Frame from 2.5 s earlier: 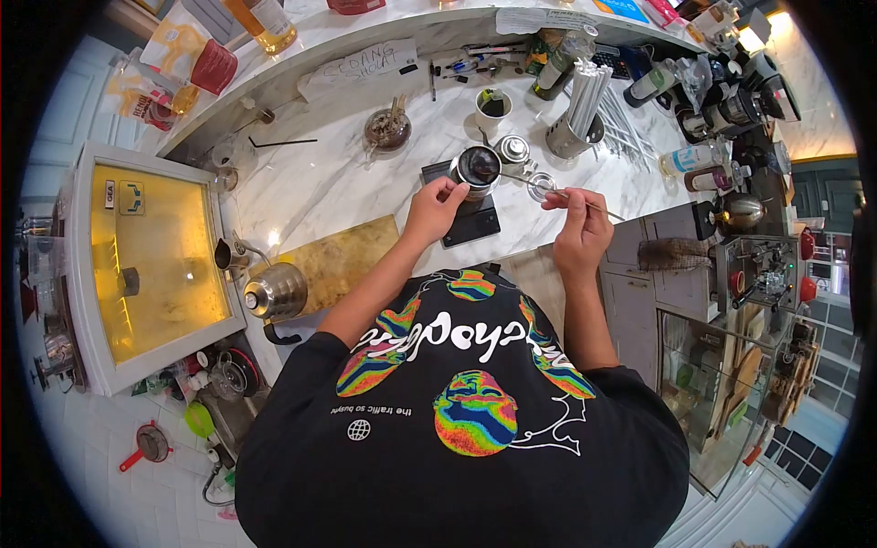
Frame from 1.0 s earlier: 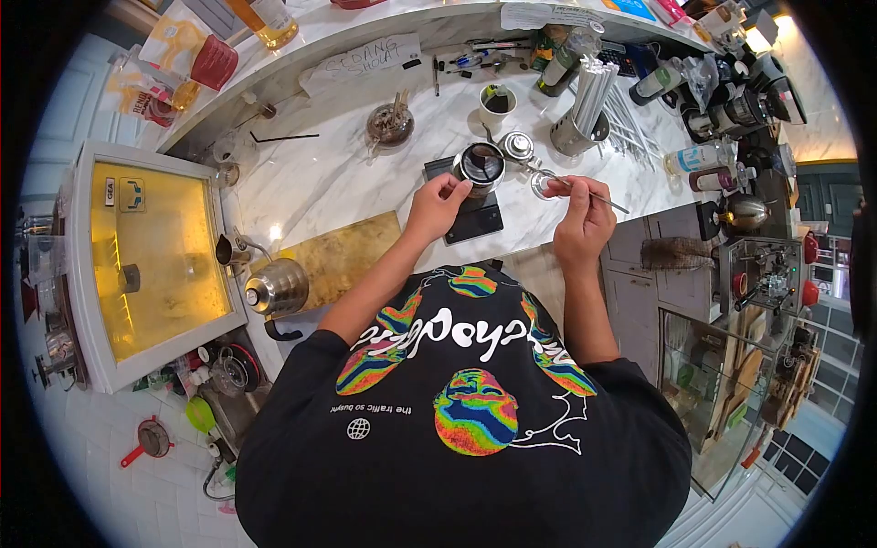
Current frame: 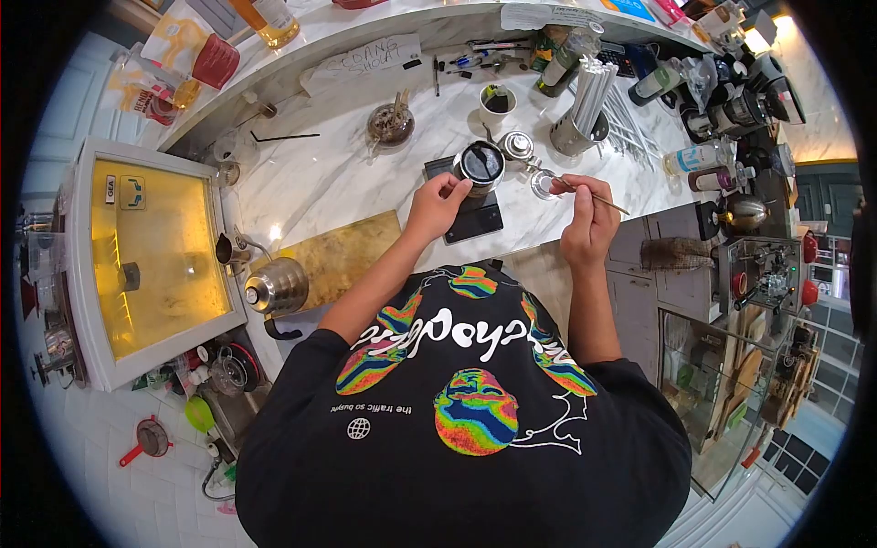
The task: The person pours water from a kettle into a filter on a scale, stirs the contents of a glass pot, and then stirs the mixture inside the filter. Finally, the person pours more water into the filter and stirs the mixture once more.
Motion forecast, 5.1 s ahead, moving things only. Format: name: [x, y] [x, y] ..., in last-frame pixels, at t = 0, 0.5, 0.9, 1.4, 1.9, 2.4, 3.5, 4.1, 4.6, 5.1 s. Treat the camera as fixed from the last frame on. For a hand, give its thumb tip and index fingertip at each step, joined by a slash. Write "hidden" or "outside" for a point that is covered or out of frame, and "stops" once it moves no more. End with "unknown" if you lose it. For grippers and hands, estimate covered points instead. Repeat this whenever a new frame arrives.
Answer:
long metal bar spoon: [552, 175] [550, 173] [551, 171] [549, 171] [548, 177] [545, 185] [543, 199] [557, 199] [563, 202] [566, 202]
right hand: [582, 184]/[566, 176] [578, 183]/[563, 174] [578, 180]/[563, 173] [576, 179]/[560, 172] [577, 181]/[559, 175] [575, 189]/[558, 182] [578, 204]/[562, 198] [589, 206]/[571, 199] [594, 208]/[577, 198] [598, 208]/[581, 199]

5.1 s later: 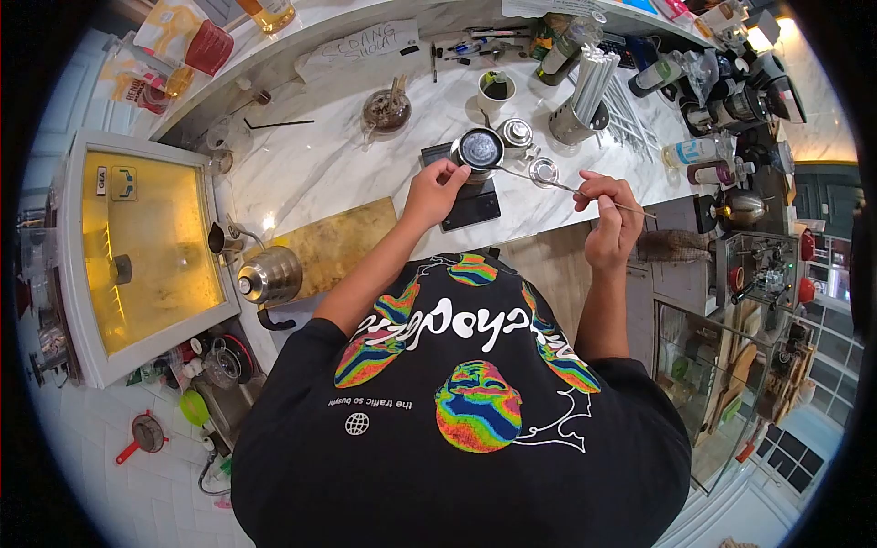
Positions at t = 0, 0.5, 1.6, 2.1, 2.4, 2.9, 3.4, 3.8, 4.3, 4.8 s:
long metal bar spoon: [569, 189] [571, 187] [542, 173] [541, 174] [541, 172] [542, 179] [539, 179] [546, 171] [552, 167] [551, 156]
right hand: [600, 196]/[584, 187] [602, 191]/[585, 185] [565, 178]/[553, 174] [563, 180]/[552, 176] [561, 179]/[550, 177] [560, 189]/[551, 183] [560, 190]/[552, 182] [566, 178]/[558, 173] [566, 171]/[559, 167] [564, 159]/[557, 156]

